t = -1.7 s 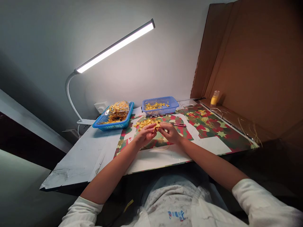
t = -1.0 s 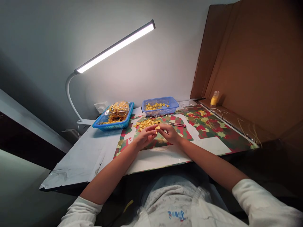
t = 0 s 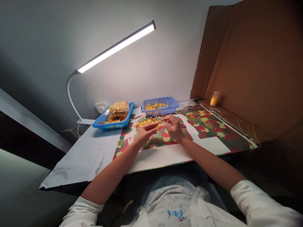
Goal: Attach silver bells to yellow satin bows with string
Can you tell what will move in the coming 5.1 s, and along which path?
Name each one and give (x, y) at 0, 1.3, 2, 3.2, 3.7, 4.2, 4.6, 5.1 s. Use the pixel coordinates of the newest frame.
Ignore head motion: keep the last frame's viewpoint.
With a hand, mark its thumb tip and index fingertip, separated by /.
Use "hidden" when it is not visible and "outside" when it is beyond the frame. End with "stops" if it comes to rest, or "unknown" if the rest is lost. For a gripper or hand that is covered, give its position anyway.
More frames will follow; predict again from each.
yellow satin bow: (159, 126) (161, 131) (161, 133) (162, 135) (161, 134) (159, 127) (158, 127) (158, 131)
needle with yellow thread: (165, 120) (161, 123) (161, 123) (160, 127) (162, 123) (178, 99) (171, 98) (160, 98)
left hand: (159, 129)/(158, 124) (162, 134)/(163, 128) (162, 136)/(164, 130) (163, 137)/(165, 129) (162, 137)/(163, 122) (160, 131)/(156, 127) (158, 131)/(158, 125) (158, 129)/(161, 130)
right hand: (164, 123)/(162, 123) (163, 121)/(162, 122) (161, 123)/(159, 122) (159, 127)/(160, 131) (161, 123)/(163, 122) (175, 103)/(176, 101) (170, 100)/(170, 103) (158, 99)/(162, 103)

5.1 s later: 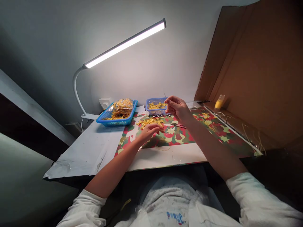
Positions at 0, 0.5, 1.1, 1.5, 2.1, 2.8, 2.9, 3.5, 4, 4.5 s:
yellow satin bow: (160, 131) (160, 131) (160, 130) (161, 127) (162, 129) (165, 131) (165, 136) (169, 143) (168, 147) (169, 146)
needle with yellow thread: (166, 98) (161, 93) (160, 89) (173, 70) (208, 32) (179, 114) (176, 130) (174, 139) (172, 146) (175, 142)
left hand: (160, 129)/(163, 130) (161, 129)/(162, 132) (161, 128)/(162, 132) (162, 129)/(163, 133) (161, 130)/(164, 131) (166, 137)/(168, 126) (168, 142)/(168, 128) (171, 151)/(167, 139) (170, 151)/(170, 142) (173, 153)/(170, 139)
right hand: (164, 99)/(167, 103) (158, 93)/(165, 98) (157, 89)/(164, 93) (167, 72)/(174, 79) (200, 32)/(207, 43) (180, 115)/(180, 119) (178, 129)/(178, 133) (177, 141)/(175, 141) (174, 150)/(173, 154) (179, 146)/(177, 147)

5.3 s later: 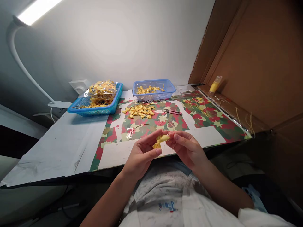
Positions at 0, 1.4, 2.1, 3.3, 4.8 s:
needle with yellow thread: (169, 136) (165, 143) (164, 145) (159, 141) (161, 141)
left hand: (163, 149)/(161, 130) (161, 148)/(161, 134) (162, 149)/(164, 136) (157, 139)/(156, 136) (158, 142)/(158, 135)
right hand: (175, 135)/(172, 135) (167, 146)/(164, 147) (164, 146)/(163, 149) (159, 140)/(158, 143) (161, 143)/(161, 147)

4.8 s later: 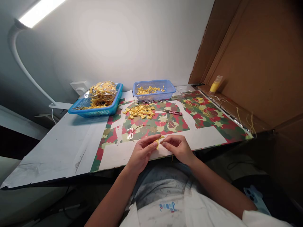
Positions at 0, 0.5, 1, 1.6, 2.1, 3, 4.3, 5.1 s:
left hand: (159, 142)/(159, 136) (160, 143)/(159, 136) (159, 143)/(159, 136) (159, 143)/(159, 135) (162, 143)/(162, 139) (163, 143)/(163, 141) (160, 145)/(162, 144) (160, 146)/(163, 146)

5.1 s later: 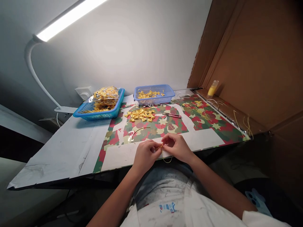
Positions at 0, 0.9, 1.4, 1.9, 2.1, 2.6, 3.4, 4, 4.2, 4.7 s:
yellow satin bow: (161, 147) (155, 106) (155, 112) (155, 115) (155, 115) (152, 116) (159, 123) hidden hidden hidden
needle with yellow thread: hidden (157, 105) (157, 109) (169, 97) (167, 102) (168, 124) (170, 125) (163, 114) (161, 114) (161, 113)
left hand: (160, 148)/(163, 148) (159, 110)/(154, 110) (158, 115)/(154, 113) (156, 118)/(155, 117) (155, 119)/(155, 118) (149, 119)/(151, 119) (161, 125)/(160, 125) (163, 115)/(158, 123) (162, 115)/(158, 122) (158, 110)/(160, 114)
right hand: (163, 145)/(162, 144) (156, 104)/(156, 106) (157, 111)/(155, 111) (170, 96)/(171, 97) (164, 101)/(165, 102) (168, 125)/(171, 124) (173, 127)/(175, 128) (163, 114)/(164, 116) (161, 115)/(162, 117) (161, 115)/(162, 118)

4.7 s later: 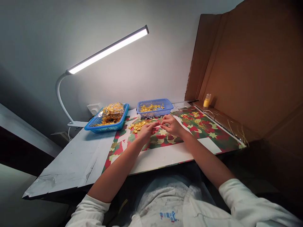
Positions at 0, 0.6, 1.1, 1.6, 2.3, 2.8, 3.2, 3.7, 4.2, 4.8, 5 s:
left hand: (158, 122)/(160, 125) (160, 127)/(161, 131) (156, 127)/(156, 130) (157, 126)/(154, 130) (156, 127)/(156, 128) (156, 124)/(154, 129) (156, 122)/(152, 129) (159, 125)/(155, 131) (159, 124)/(155, 131) (160, 126)/(157, 133) (161, 126)/(157, 132)

